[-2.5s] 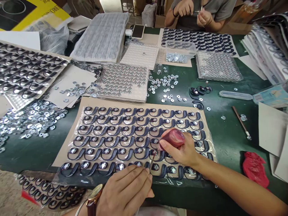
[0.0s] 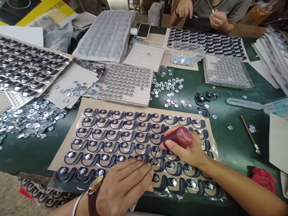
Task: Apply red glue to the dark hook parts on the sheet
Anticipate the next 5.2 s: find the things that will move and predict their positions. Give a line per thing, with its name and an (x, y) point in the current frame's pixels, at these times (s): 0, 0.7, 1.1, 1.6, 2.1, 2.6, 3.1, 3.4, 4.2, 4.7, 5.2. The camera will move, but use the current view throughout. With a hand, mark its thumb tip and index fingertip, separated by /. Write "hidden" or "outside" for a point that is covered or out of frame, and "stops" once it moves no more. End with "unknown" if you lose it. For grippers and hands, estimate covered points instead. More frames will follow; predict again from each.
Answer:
red glue squeeze bottle: (178, 137) (176, 137) (179, 137) (179, 137) (176, 138) (191, 128) (174, 122) (171, 124) (176, 121) (175, 122) (174, 123)
thin metal tweezers: (153, 161) (153, 162) (154, 161) (153, 162) (151, 159) (149, 158) (153, 145) (153, 146) (153, 144) (153, 145) (151, 142)
left hand: (148, 186)/(154, 175) (151, 186)/(155, 176) (151, 185)/(155, 175) (149, 183)/(155, 175) (141, 173)/(152, 167) (140, 171)/(150, 165) (149, 165)/(154, 157) (149, 168)/(155, 158) (148, 167)/(154, 158) (146, 164)/(154, 157) (141, 155)/(151, 150)
right hand: (165, 143)/(167, 138) (164, 141)/(165, 136) (167, 138)/(167, 136) (166, 139)/(167, 138) (165, 142)/(165, 139) (183, 131)/(178, 130) (163, 126)/(164, 123) (160, 129)/(162, 124) (164, 124)/(165, 122) (164, 123)/(164, 126) (162, 126)/(163, 126)

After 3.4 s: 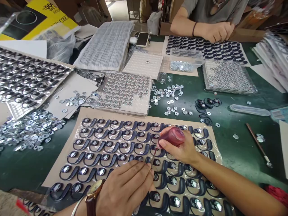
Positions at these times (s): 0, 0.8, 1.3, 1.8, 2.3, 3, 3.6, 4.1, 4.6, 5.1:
red glue squeeze bottle: (172, 137) (177, 133) (176, 133) (174, 135) (184, 130) (173, 122) (196, 113) (190, 113) (189, 113) (193, 112)
thin metal tweezers: (153, 161) (153, 159) (153, 160) (150, 158) (148, 155) (152, 147) (169, 134) (171, 133) stops
left hand: (149, 188)/(155, 175) (147, 187)/(154, 175) (145, 183)/(154, 174) (139, 172)/(151, 167) (139, 166)/(148, 163) (150, 165)/(156, 156) (169, 151)/(173, 144) (170, 154)/(176, 144) (170, 154)/(176, 144) (170, 151)/(176, 144)
right hand: (160, 142)/(162, 136) (165, 136)/(165, 134) (164, 136)/(165, 138) (163, 139)/(164, 138) (177, 137)/(173, 138) (163, 125)/(163, 125) (185, 111)/(185, 113) (180, 113)/(179, 115) (179, 112)/(179, 115) (183, 110)/(183, 116)

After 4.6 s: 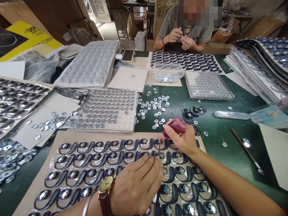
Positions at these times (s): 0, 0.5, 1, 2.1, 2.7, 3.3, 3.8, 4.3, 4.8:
red glue squeeze bottle: (175, 128) (179, 127) (178, 127) (178, 129) (182, 144) (178, 143) (181, 141) (183, 142) (184, 143)
thin metal tweezers: (159, 152) (159, 151) (158, 150) (153, 149) (160, 169) stops
left hand: (159, 181)/(165, 167) (158, 178)/(164, 167) (154, 169)/(162, 162) (150, 160)/(157, 157) (159, 203)/(165, 188) (159, 212)/(167, 195) (158, 211)/(167, 193) (161, 207)/(167, 192) (158, 202)/(166, 191)
right hand: (165, 128)/(166, 131) (169, 126)/(170, 131) (169, 126)/(172, 134) (179, 133)/(171, 136) (170, 146)/(171, 143) (167, 147)/(167, 143) (170, 143)/(170, 143) (171, 143)/(172, 146) (172, 144)/(172, 147)

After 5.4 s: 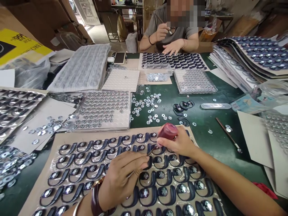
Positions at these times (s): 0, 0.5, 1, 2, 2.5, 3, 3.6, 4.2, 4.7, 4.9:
red glue squeeze bottle: (167, 133) (181, 143) (175, 149) (177, 145) (178, 146) (177, 147) (190, 142) (181, 166) (181, 162) (182, 161)
thin metal tweezers: (149, 154) (153, 175) (158, 176) (157, 174) (156, 174) (155, 172) (154, 174) (162, 196) stops
left hand: (142, 165)/(150, 162) (151, 197)/(157, 185) (157, 213)/(163, 197) (155, 206)/(161, 193) (146, 201)/(159, 189) (145, 190)/(157, 184) (149, 192)/(158, 188) outside outside outside
right hand: (159, 139)/(160, 137) (170, 145)/(171, 142) (164, 155)/(165, 150) (166, 147)/(167, 147) (168, 149)/(168, 148) (166, 150)/(166, 149) (183, 153)/(179, 148) (169, 174)/(169, 164) (169, 167)/(168, 161) (170, 164)/(170, 161)

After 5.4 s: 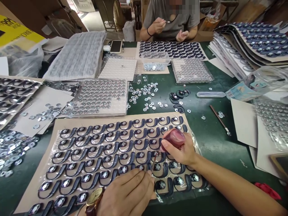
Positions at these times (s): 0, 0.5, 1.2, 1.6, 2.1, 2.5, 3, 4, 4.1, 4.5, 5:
red glue squeeze bottle: (174, 139) (174, 141) (179, 153) (174, 159) (173, 156) (176, 154) (177, 153) (181, 162) (185, 168) (181, 180) (179, 177)
thin metal tweezers: (153, 167) (151, 166) (151, 186) (156, 186) (157, 185) (156, 184) (156, 185) (155, 205) (158, 215) (162, 211) (162, 209)
left hand: (151, 193)/(156, 183) (143, 186)/(153, 179) (149, 212)/(154, 200) outside/(159, 206) outside/(159, 207) outside/(159, 206) outside/(159, 205) outside outside outside outside
right hand: (163, 143)/(163, 141) (162, 144)/(163, 143) (166, 161)/(166, 152) (164, 164)/(163, 158) (162, 161)/(163, 156) (165, 156)/(165, 155) (165, 157)/(165, 156) (170, 175)/(170, 164) (172, 179)/(171, 168) (170, 190)/(168, 180) (167, 184)/(169, 178)

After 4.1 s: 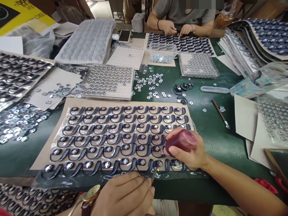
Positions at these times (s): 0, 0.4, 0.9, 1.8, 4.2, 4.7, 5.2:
red glue squeeze bottle: (181, 142) (177, 152) (175, 151) (178, 148) (200, 145) stops
left hand: (150, 204)/(154, 190) (154, 202)/(157, 197) stops
right hand: (168, 150)/(169, 142) (166, 159)/(165, 151) (163, 156)/(166, 150) (166, 152)/(170, 152) (188, 149)/(190, 147) (190, 147)/(193, 148) (191, 148)/(194, 150)

